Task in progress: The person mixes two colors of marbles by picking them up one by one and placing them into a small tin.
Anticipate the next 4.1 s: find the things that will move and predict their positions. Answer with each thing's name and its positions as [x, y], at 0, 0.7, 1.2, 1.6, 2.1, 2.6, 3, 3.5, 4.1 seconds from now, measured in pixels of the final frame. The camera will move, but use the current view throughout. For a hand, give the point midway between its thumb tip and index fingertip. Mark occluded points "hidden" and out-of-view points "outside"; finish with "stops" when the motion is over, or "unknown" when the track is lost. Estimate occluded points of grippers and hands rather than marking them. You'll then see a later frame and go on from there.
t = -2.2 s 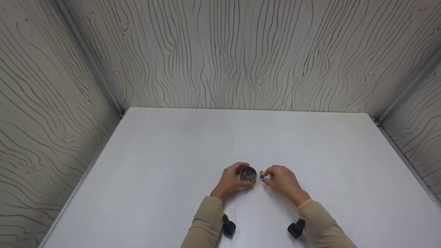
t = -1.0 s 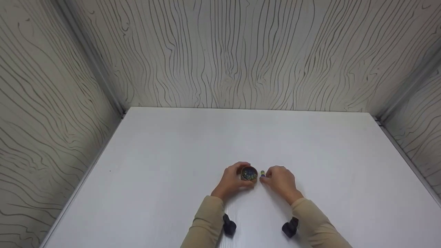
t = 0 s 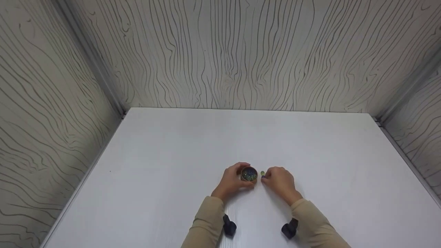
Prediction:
blue marble: [263, 177] [263, 177] [263, 178] [263, 177] [263, 176] [261, 174] [259, 173] [257, 173] [255, 172]
right hand: [270, 185] [270, 186] [270, 185] [270, 185] [269, 183] [267, 182] [266, 181] [263, 180] [260, 180]

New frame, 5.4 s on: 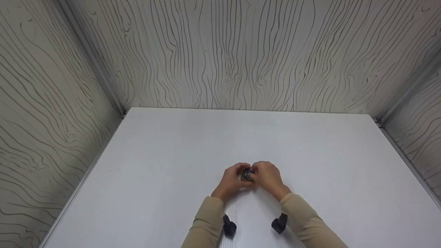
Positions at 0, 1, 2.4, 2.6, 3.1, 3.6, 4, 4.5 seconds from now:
right hand: [256, 179] [257, 181] [265, 182] [266, 182] stops

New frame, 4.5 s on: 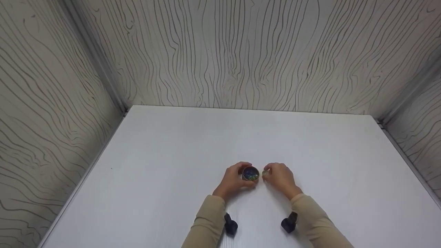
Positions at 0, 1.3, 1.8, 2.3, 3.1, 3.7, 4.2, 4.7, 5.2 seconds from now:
left hand: [259, 180] [258, 180] [259, 180] [259, 180] [259, 180] [259, 180] [259, 180] [259, 180] [254, 166]
right hand: [270, 179] [270, 178] [269, 178] [268, 177] [264, 177] [262, 179] [260, 179] [262, 179] [272, 169]

